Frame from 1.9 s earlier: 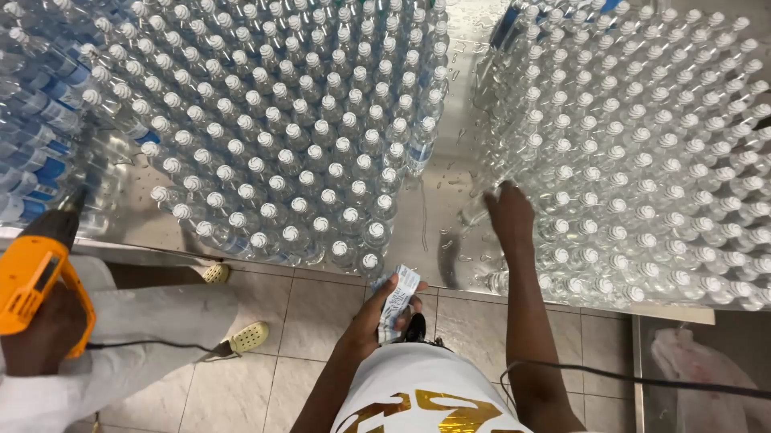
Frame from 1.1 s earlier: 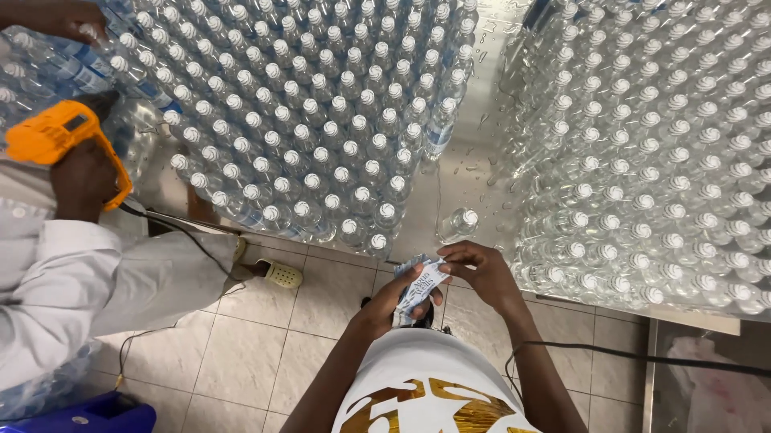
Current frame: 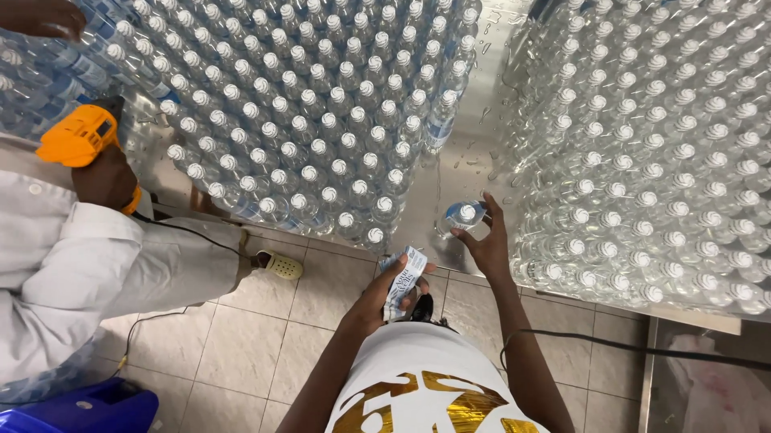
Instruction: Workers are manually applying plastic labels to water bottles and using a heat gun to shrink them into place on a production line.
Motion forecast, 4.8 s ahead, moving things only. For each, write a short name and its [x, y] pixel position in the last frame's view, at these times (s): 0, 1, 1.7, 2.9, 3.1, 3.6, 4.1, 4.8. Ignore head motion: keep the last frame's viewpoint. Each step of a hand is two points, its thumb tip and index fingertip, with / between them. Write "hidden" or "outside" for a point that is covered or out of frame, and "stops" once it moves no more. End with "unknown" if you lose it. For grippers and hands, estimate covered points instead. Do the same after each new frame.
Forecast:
stack of plastic labels: [404, 283] [382, 281] [404, 286] [417, 285] [411, 284] [402, 283] [400, 283] [393, 282]
clear water bottle: [459, 219] [439, 148] [435, 136] stops
clear water bottle: hidden hidden [553, 131] [461, 221] stops
blue and white label sleeve: [464, 214] [435, 157] [429, 152] stops
blue and white label sleeve: hidden hidden hidden hidden [462, 240] [467, 218] [464, 217] [455, 221]
left hand: [403, 255]/[432, 266] [375, 256]/[406, 265] [405, 260]/[434, 272] [418, 256]/[446, 271] [412, 259]/[439, 271] [401, 258]/[429, 269] [398, 257]/[427, 268] [391, 257]/[419, 267]
right hand: [451, 227]/[489, 190] [423, 179]/[459, 148] [548, 119]/[565, 115] [443, 264]/[446, 241] [477, 231]/[482, 219] [484, 219]/[491, 208] [466, 231]/[486, 206] [450, 234]/[477, 202]

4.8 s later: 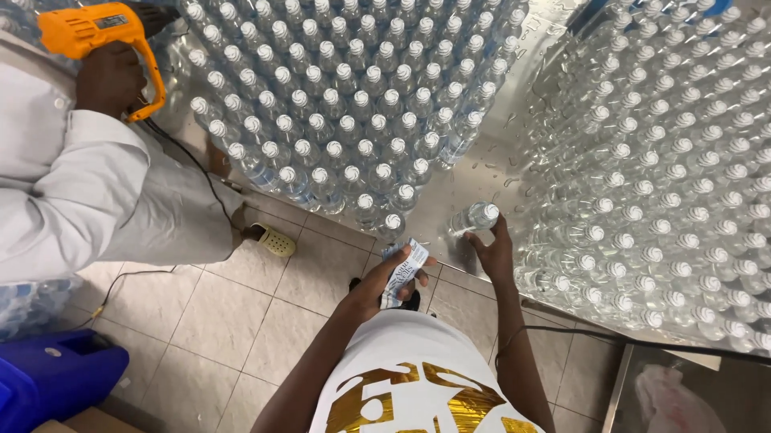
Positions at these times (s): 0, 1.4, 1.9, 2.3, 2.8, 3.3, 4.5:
stack of plastic labels: [405, 272] [413, 285] [416, 287] [440, 293] [452, 277] [442, 273] [373, 270]
clear water bottle: [473, 220] [451, 162] stops
clear water bottle: hidden [522, 269] [482, 228] [485, 228] [485, 228] [488, 229] [450, 201]
blue and white label sleeve: [470, 221] [445, 172] [445, 172] [445, 172] [445, 172] [445, 172] hidden
blue and white label sleeve: hidden hidden hidden hidden [496, 251] [491, 224] [445, 204]
left hand: [407, 246]/[432, 261] [422, 261]/[445, 282] [427, 264]/[449, 286] [457, 270]/[473, 286] [457, 253]/[479, 270] [443, 249]/[466, 262] [374, 249]/[402, 265]
right hand: [463, 233]/[494, 206] [532, 263]/[546, 265] [465, 254]/[485, 237] [457, 285]/[464, 260] [513, 244]/[517, 232] [493, 245]/[513, 219] [434, 219]/[458, 200]

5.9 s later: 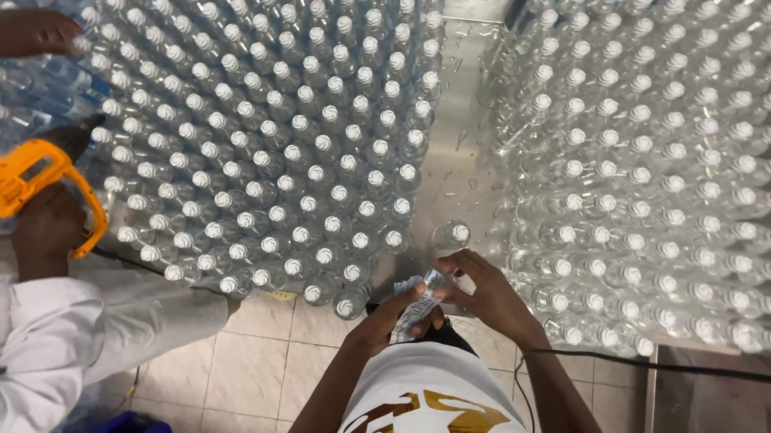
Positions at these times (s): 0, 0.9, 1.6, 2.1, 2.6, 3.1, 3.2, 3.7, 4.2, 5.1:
stack of plastic labels: [416, 310] [387, 314] [368, 328] [365, 330] [348, 339] [328, 360] [331, 362] [361, 372] [393, 367] [419, 379]
clear water bottle: [452, 238] [452, 238] [448, 237] [449, 237] [445, 240] [395, 274] [390, 272] stops
clear water bottle: hidden hidden hidden hidden hidden hidden hidden [529, 296] [448, 296] [453, 312]
blue and white label sleeve: [434, 283] [454, 237] [452, 230] [449, 236] [442, 242] [393, 276] hidden hidden hidden hidden
left hand: [424, 285]/[440, 312] [384, 292]/[419, 300] [363, 307]/[402, 317] [360, 307]/[400, 316] [342, 319]/[383, 325] [321, 339]/[366, 341] [326, 342]/[370, 344] [359, 356]/[398, 368] [392, 346]/[429, 356] [414, 362]/[446, 362]
right hand: [436, 293]/[434, 265] [469, 230]/[470, 219] [456, 251]/[474, 224] [437, 251]/[455, 225] [428, 255]/[444, 238] [382, 286]/[412, 249] [379, 291]/[407, 250] [536, 295]/[555, 292] [447, 299]/[458, 282] [471, 326]/[472, 313]

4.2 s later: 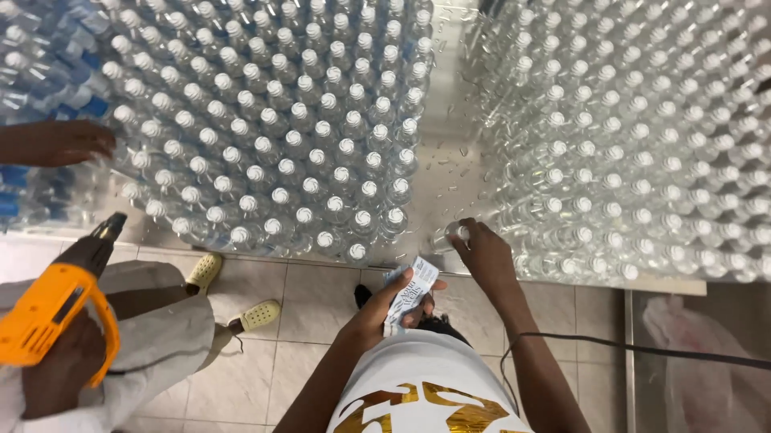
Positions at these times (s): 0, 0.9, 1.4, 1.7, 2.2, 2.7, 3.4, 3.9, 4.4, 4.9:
stack of plastic labels: [410, 293] [435, 304] [412, 297] [403, 292] [387, 301] [363, 311] [400, 280] [401, 260] [428, 237] [434, 216]
clear water bottle: [452, 238] [462, 241] [457, 244] [453, 240] [448, 238] [396, 257] [383, 219] [383, 219] hidden hidden
clear water bottle: hidden hidden hidden hidden hidden hidden hidden hidden [505, 82] [472, 128]
blue and white label sleeve: hidden [474, 268] [456, 238] [451, 235] [442, 238] hidden hidden hidden hidden hidden
left hand: [409, 270]/[442, 284] [430, 284]/[458, 290] [405, 282]/[433, 282] [394, 279]/[424, 278] [376, 288]/[407, 283] [349, 300]/[382, 290] [395, 274]/[431, 275] [405, 232]/[422, 252] [439, 221]/[442, 229] [443, 201]/[466, 209]
right hand: [452, 239]/[460, 226] [479, 253]/[479, 240] [470, 251]/[472, 219] [451, 253]/[466, 210] [434, 255]/[451, 230] [386, 271]/[405, 232] [450, 213]/[447, 205] [414, 244]/[403, 223] [508, 67]/[519, 63] [465, 129]/[475, 122]

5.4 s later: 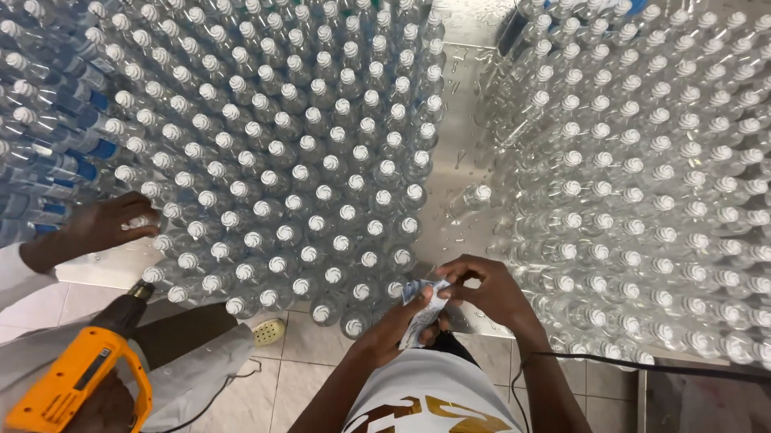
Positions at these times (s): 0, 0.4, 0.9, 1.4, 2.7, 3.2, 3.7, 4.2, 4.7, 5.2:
stack of plastic labels: [424, 312] [413, 312] [403, 311] [401, 313] hidden hidden [375, 269] [407, 278] [410, 289] [416, 296]
clear water bottle: [470, 202] [470, 202] [472, 199] [470, 204] [449, 33] [446, 16] stops
clear water bottle: hidden hidden hidden hidden hidden hidden hidden [496, 140] [456, 193] [456, 193]
blue and white label sleeve: hidden [467, 243] [477, 195] [466, 206] [445, 42] [444, 30] [444, 26] hidden hidden hidden
left hand: [429, 286]/[450, 302] [414, 287]/[448, 299] [401, 286]/[436, 295] [398, 287]/[433, 296] unknown
right hand: [440, 294]/[438, 277] [490, 234]/[487, 228] [478, 213]/[496, 180] [452, 218]/[474, 199] [438, 62]/[451, 36] [432, 49]/[447, 20] [489, 72]/[490, 59] [500, 130]/[512, 121] [425, 268]/[419, 239] [439, 268]/[442, 257]

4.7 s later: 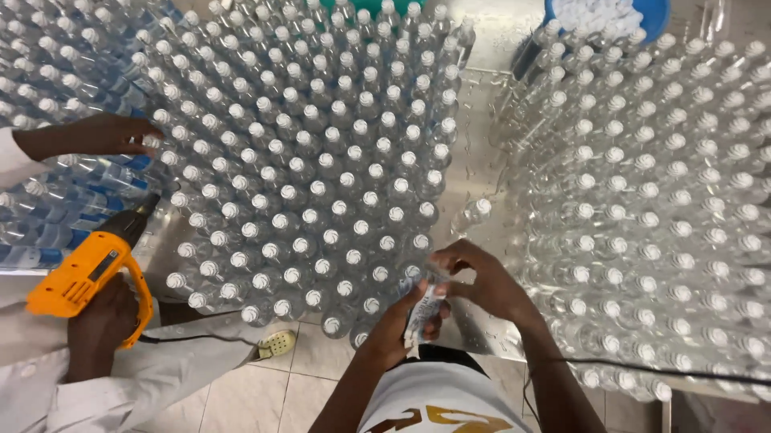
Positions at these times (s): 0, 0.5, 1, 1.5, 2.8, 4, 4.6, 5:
stack of plastic labels: [423, 309] [428, 316] [417, 313] [409, 307] [402, 293] [426, 287] [431, 303] [425, 297]
clear water bottle: [471, 216] [471, 216] [471, 216] [471, 216] [477, 138] [469, 77] stops
clear water bottle: hidden hidden hidden hidden hidden [478, 208] [472, 224] [472, 224]
blue and white label sleeve: hidden [444, 295] [480, 205] [483, 206] [472, 143] [466, 88] stops
blue and white label sleeve: hidden hidden hidden hidden hidden hidden [444, 284] [482, 220]
left hand: [424, 282]/[444, 295] [426, 288]/[459, 303] [415, 284]/[450, 294] [407, 279]/[442, 287] [395, 267]/[430, 272] [421, 263]/[458, 269] [425, 280]/[455, 291] [422, 275]/[451, 282]
right hand: [438, 289]/[432, 260] [452, 289]/[455, 279] [498, 204]/[493, 191] [506, 215]/[497, 198] [463, 160]/[475, 147] [482, 201]/[489, 196] [450, 276]/[453, 263] [498, 210]/[495, 202]

